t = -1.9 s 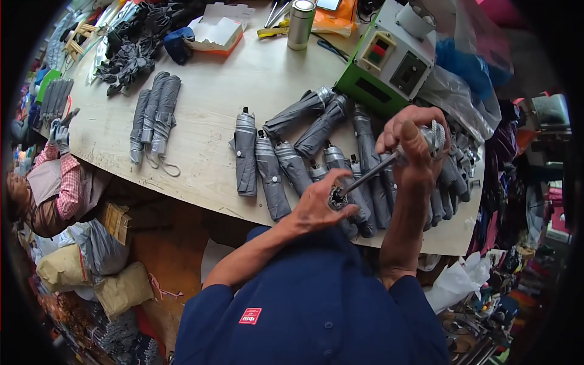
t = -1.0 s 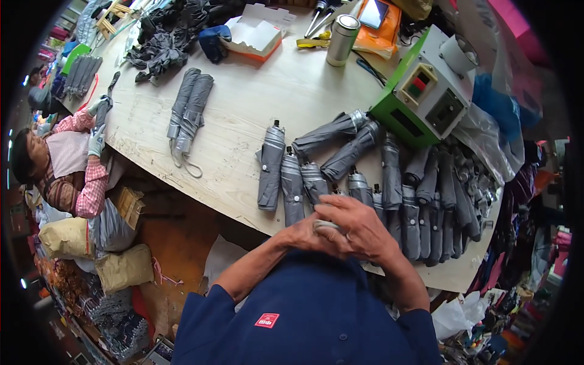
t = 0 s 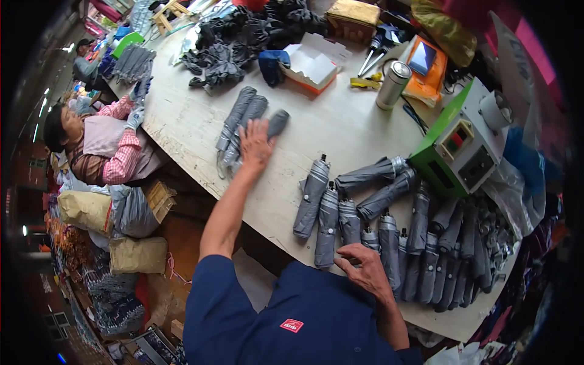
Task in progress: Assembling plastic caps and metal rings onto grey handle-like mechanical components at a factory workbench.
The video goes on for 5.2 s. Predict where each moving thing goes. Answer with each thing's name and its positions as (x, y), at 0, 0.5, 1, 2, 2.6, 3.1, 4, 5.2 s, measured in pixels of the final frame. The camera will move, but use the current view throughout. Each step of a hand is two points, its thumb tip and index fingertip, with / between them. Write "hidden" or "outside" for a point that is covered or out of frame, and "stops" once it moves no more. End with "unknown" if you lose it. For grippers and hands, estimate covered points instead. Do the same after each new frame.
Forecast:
grey folding umbrella: (265, 139) (255, 130) stops
grey folding umbrella: (311, 198) (309, 198) (375, 260) (372, 240) (379, 254) (407, 272) (396, 262) (389, 252)
silver plastic-wrapped umbrella handle cap: hidden hidden hidden (459, 220) (454, 242) (505, 227) (452, 217) (441, 203)
left hand: (279, 139)/(269, 120) (329, 177)/(316, 172) (376, 264)/(383, 247) (394, 227)/(393, 224) (407, 243)/(396, 253) (408, 250)/(392, 264) (402, 243)/(388, 259) (404, 231)/(388, 243)
right hand: (340, 259)/(341, 252) (360, 222)/(358, 215) (391, 252)/(390, 247) (451, 224)/(472, 209) (453, 261)/(463, 217) (503, 243)/(519, 199) (445, 218)/(453, 205) (437, 206)/(444, 189)

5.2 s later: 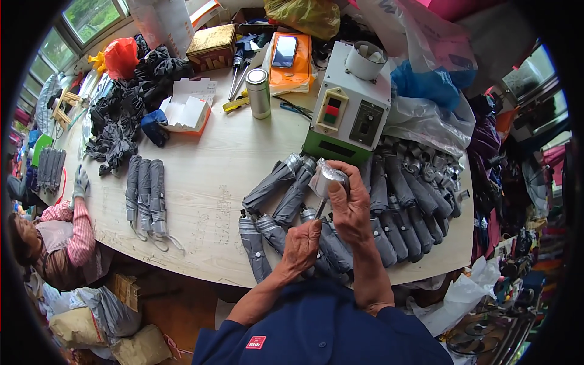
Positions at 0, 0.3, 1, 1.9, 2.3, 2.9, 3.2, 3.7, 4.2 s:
grey folding umbrella: (302, 251) (302, 248) (299, 253) (291, 254) (270, 254) (266, 268) (252, 285) (263, 278) (270, 274)
silver plastic-wrapped umbrella handle cap: (330, 181) (328, 177) (333, 173) (339, 168) (331, 206) (323, 239) (314, 232) (328, 242) (335, 251)
left hand: (318, 221)/(313, 238) (316, 217)/(311, 235) (319, 213)/(311, 233) (320, 217)/(308, 230) (301, 242)/(285, 249) (296, 254)/(277, 259) (287, 255)/(268, 271) (300, 254)/(280, 268) (304, 264)/(286, 271)
right hand: (325, 186)/(328, 166) (325, 178)/(324, 168) (345, 169)/(335, 144) (376, 177)/(388, 152) (337, 207)/(341, 200) (322, 245)/(319, 236) (350, 246)/(332, 226) (329, 242)/(331, 238) (330, 253)/(327, 241)

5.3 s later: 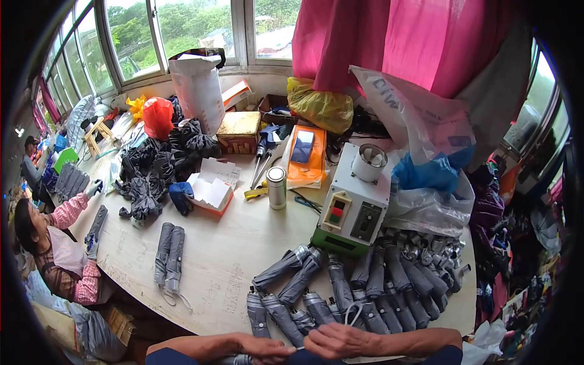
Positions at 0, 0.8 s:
grey folding umbrella: (248, 356) (283, 336)
silver plastic-wrapped umbrella handle cap: (328, 342) (375, 301)
left hand: (295, 348)/(273, 357) (343, 325)/(324, 324)
right hand: (319, 343)/(317, 336) (345, 308)/(347, 303)

